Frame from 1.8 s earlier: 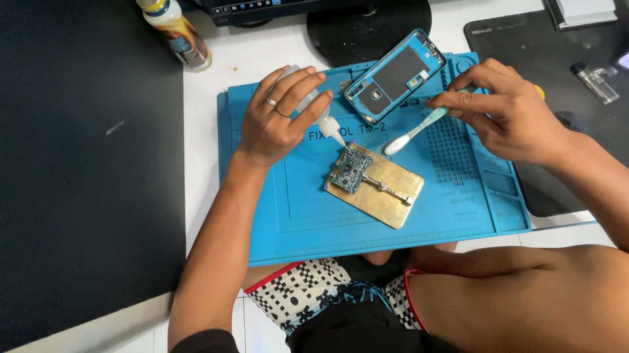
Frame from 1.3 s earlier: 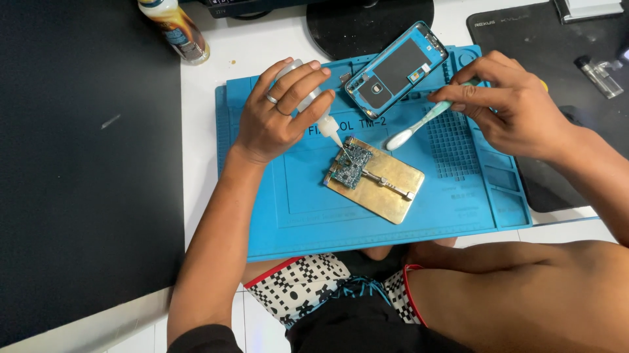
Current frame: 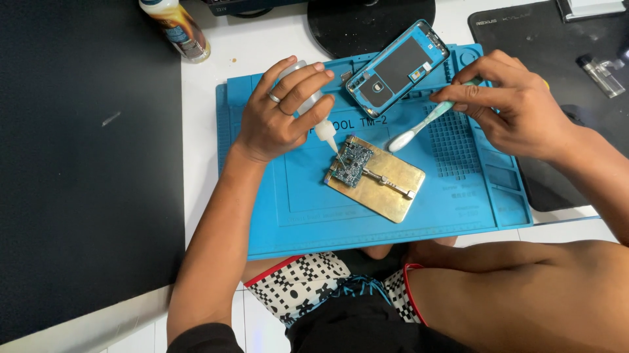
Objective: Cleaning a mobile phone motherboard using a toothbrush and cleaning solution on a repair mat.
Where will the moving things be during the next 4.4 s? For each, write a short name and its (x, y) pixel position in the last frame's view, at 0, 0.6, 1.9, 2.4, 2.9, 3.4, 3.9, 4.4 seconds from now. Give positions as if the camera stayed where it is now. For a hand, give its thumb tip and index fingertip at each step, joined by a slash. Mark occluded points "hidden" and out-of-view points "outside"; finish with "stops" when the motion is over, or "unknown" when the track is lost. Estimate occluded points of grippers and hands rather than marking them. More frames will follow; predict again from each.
clear squeeze bottle with needle tip: (310, 101) (309, 102) (308, 93) (313, 94) (317, 95) (326, 101) stops
left hand: (322, 94)/(330, 101) (315, 94)/(329, 102) (319, 80)/(327, 88) (327, 82)/(335, 88) (331, 84)/(339, 86) (344, 96)/(353, 93) (343, 97)/(354, 97) (342, 98)/(353, 101)

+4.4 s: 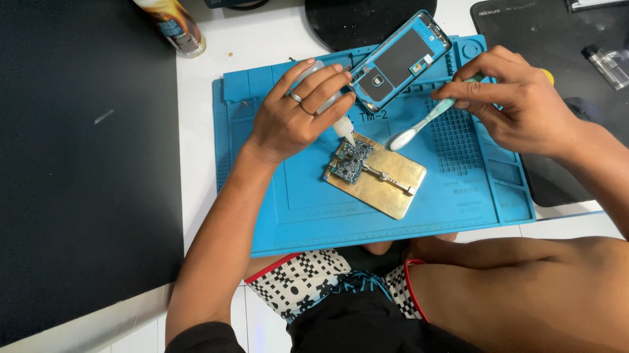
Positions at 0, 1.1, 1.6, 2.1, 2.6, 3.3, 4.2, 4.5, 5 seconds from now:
clear squeeze bottle with needle tip: (326, 99) (327, 109) (327, 110) (309, 102) (309, 102) (183, 54) (175, 66) (174, 67) (168, 65)
green and white toothbrush: (440, 108) (439, 109) (439, 110) (439, 110) (437, 111) (390, 124) (389, 120) (389, 132) (388, 133)
left hand: (341, 93)/(353, 95) (343, 106)/(352, 113) (343, 109)/(352, 115) (303, 95)/(327, 106) (304, 95)/(326, 104) (204, 48)/(180, 36) (201, 62)/(171, 51) (199, 62)/(166, 46) (192, 59)/(117, 39)
right hand: (463, 89)/(437, 96) (461, 94)/(437, 97) (459, 96)/(437, 97) (461, 95)/(438, 98) (456, 100)/(433, 99) (423, 115)/(392, 110) (418, 110)/(389, 109) (423, 119)/(389, 117) (420, 125)/(388, 118)

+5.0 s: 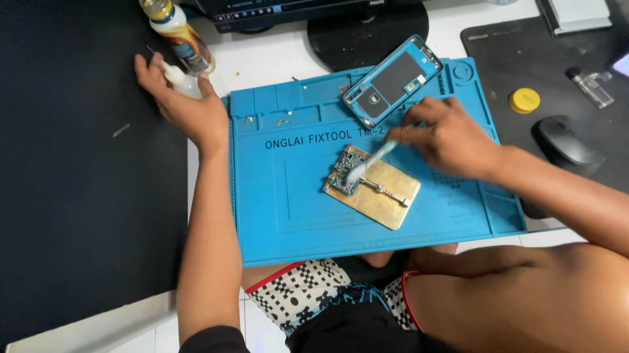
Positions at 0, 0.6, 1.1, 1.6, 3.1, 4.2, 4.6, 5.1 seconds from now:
green and white toothbrush: (388, 147) (391, 144) (387, 157) (392, 153) (385, 158) (387, 161) (384, 163) (391, 154)
left hand: (204, 77)/(138, 59) (205, 82)/(153, 56) (191, 64)/(122, 54) (296, 98)/(307, 87) (359, 156)/(380, 139) (370, 154)/(393, 137) (368, 144)/(391, 127) (368, 142)/(390, 129)
right hand: (419, 140)/(388, 133) (420, 137)/(390, 132) (408, 147)/(387, 147) (413, 144)/(393, 146) (408, 145)/(387, 148) (411, 148)/(391, 154) (408, 149)/(387, 156) (419, 143)/(394, 146)

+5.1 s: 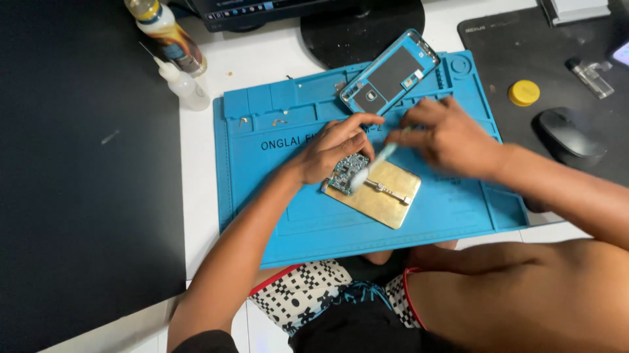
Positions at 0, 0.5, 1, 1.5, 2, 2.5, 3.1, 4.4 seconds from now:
green and white toothbrush: (388, 150) (386, 151) (384, 158) (392, 140) (386, 165) (390, 145) (384, 152) (380, 177)
left hand: (365, 139)/(387, 125) (363, 136)/(386, 126) (364, 136)/(388, 129) (363, 136)/(388, 130) (361, 135)/(389, 133) (356, 130)/(376, 127) (352, 133)/(371, 135) (352, 129)/(378, 136)
right hand: (416, 139)/(391, 142) (413, 138)/(391, 142) (417, 144)/(384, 148) (427, 131)/(396, 129) (407, 149)/(380, 156) (411, 136)/(393, 133) (400, 145)/(380, 142) (413, 180)/(389, 168)

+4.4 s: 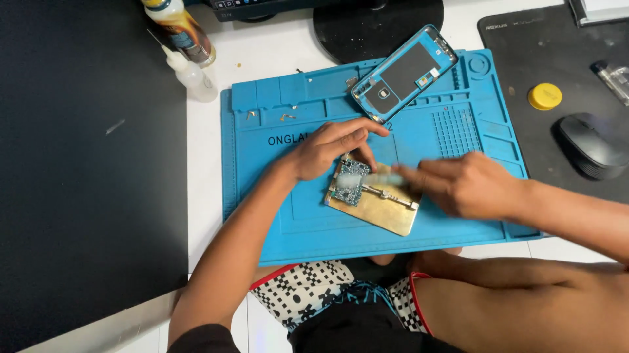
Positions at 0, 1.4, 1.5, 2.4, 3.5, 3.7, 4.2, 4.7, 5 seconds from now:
green and white toothbrush: (391, 179) (397, 157) (389, 190) (398, 168) (392, 195) (401, 166) (392, 200) (399, 175) (397, 185)
left hand: (365, 130)/(391, 138) (370, 141)/(394, 147) (369, 139)/(391, 147) (368, 139)/(389, 146) (369, 140)/(393, 150) (371, 143)/(393, 152) (370, 138)/(393, 150) stops
right hand: (424, 184)/(401, 171) (426, 165)/(406, 149) (424, 191)/(397, 180) (437, 174)/(406, 160) (427, 194)/(397, 184) (432, 174)/(407, 157) (420, 197)/(393, 190) (431, 176)/(405, 165) (429, 186)/(401, 176)

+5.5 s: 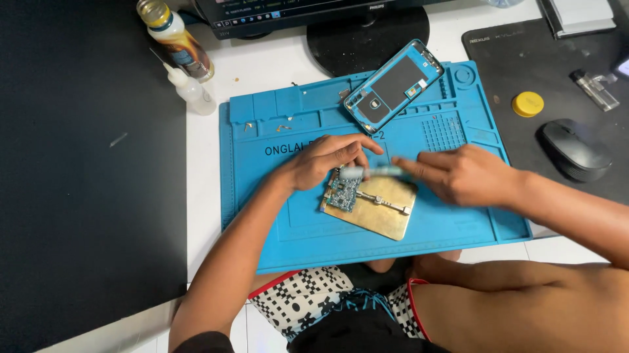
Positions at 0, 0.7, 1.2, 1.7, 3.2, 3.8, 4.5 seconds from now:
green and white toothbrush: (392, 171) (391, 181) (388, 191) (392, 168) (393, 165) (388, 171) (390, 179)
right hand: (427, 176)/(398, 164) (414, 186)/(392, 173) (412, 188)/(386, 183) (420, 173)/(394, 160) (414, 170)/(393, 159) (410, 175)/(388, 166) (409, 181)/(387, 173)

